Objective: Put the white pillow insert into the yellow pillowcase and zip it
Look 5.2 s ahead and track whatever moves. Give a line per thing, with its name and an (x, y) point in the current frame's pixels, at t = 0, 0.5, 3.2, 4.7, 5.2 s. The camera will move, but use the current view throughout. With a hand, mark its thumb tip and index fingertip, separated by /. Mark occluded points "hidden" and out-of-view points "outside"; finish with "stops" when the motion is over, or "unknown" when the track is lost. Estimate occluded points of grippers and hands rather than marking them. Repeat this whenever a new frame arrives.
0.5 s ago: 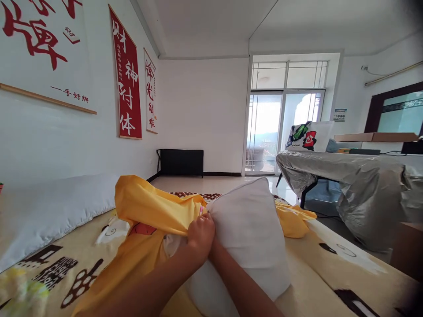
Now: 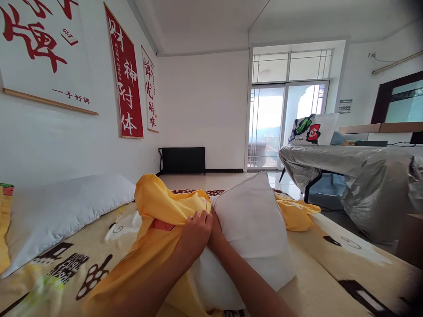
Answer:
yellow pillowcase with carrot print: (162, 227) (166, 221) (203, 191) (210, 202) (207, 210)
white pillow insert with navy patch: hidden (243, 242) (228, 258) (212, 242) (210, 247)
left hand: (203, 223)/(206, 223) (156, 235)/(155, 226) (174, 207)/(174, 203) (167, 206)/(169, 213) unknown

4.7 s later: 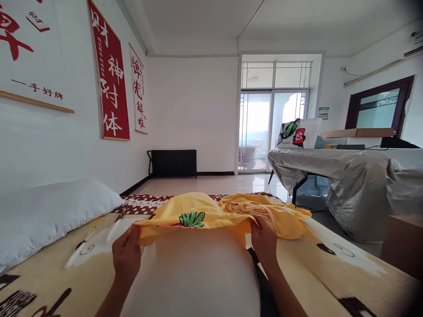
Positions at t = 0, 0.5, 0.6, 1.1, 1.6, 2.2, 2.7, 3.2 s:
yellow pillowcase with carrot print: (195, 216) (191, 227) (190, 232) (190, 233) (193, 237) (192, 239) (187, 239) (186, 243)
white pillow insert with navy patch: (197, 269) (194, 276) (194, 281) (205, 289) (205, 289) (207, 293) hidden hidden
right hand: (250, 218)/(246, 217) (254, 237)/(247, 230) (257, 243)/(247, 234) (237, 259)/(230, 256) (232, 229)/(234, 236) (238, 222)/(238, 230) (223, 233)/(225, 242) (226, 237)/(225, 232)

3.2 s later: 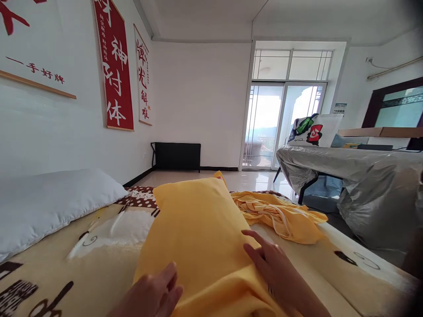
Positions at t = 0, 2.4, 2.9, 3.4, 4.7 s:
yellow pillowcase with carrot print: (197, 247) (200, 246) (199, 244) (199, 221) (201, 217)
white pillow insert with navy patch: hidden (213, 306) (201, 294) (191, 284) (199, 276)
left hand: (181, 283)/(167, 299) (153, 250)/(156, 249) unknown
right hand: (243, 243)/(239, 236) (247, 242)/(246, 244) (241, 246)/(231, 229) unknown

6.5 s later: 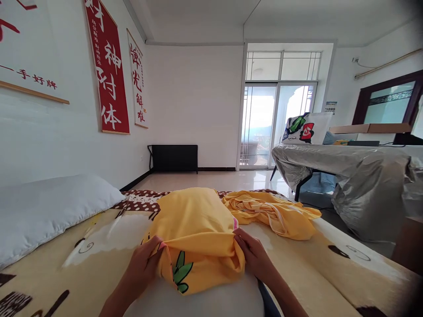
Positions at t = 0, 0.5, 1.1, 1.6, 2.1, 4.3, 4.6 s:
yellow pillowcase with carrot print: (197, 236) (195, 247) (195, 237) (196, 239) (197, 222) (185, 207) hidden
white pillow insert with navy patch: (208, 302) (205, 305) (203, 308) outside (194, 271) (197, 265) (202, 233)
left hand: (163, 244)/(161, 257) (180, 284)/(168, 303) (184, 274)/(188, 283) (169, 243)/(170, 252) (156, 182)/(155, 188) (133, 307)/(135, 264) (134, 231)/(131, 213)
right hand: (233, 235)/(233, 245) (237, 269)/(251, 281) (228, 273)/(223, 275) (239, 247)/(242, 252) (235, 199)/(234, 204) (274, 281)/(259, 266) (276, 218)/(271, 219)

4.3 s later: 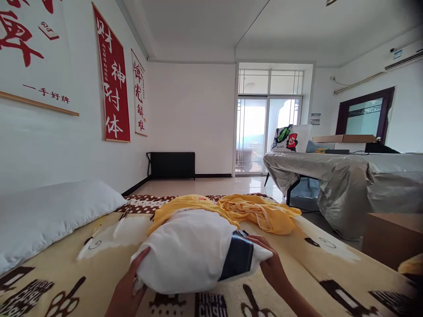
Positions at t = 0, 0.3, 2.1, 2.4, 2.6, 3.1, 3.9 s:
white pillow insert with navy patch: (195, 249) (199, 222) (216, 236) (214, 234) (213, 228) (190, 230) (187, 241)
left hand: (146, 280)/(146, 250) (149, 218)/(145, 207) (191, 264)/(205, 246) (186, 256)/(193, 254) (176, 237)/(178, 238) (140, 219)/(137, 222) (177, 238)/(182, 247)
right hand: (253, 257)/(243, 248) (255, 210)/(252, 212) unknown

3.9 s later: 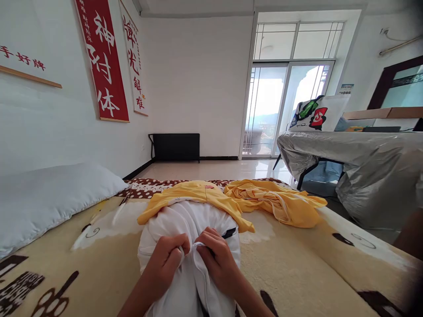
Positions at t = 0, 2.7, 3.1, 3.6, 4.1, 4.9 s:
yellow pillowcase with carrot print: (195, 194) (188, 198) stops
white pillow insert with navy patch: (190, 247) (183, 252) (184, 258) (168, 266) (180, 265) (153, 291)
left hand: (175, 246)/(182, 257) (179, 239)/(161, 261) (198, 258)/(181, 278) (200, 280)/(174, 299) (206, 310)/outside (147, 246)/(131, 270)
right hand: (196, 244)/(198, 258) (212, 274)/(201, 277) (188, 243)/(184, 239) unknown

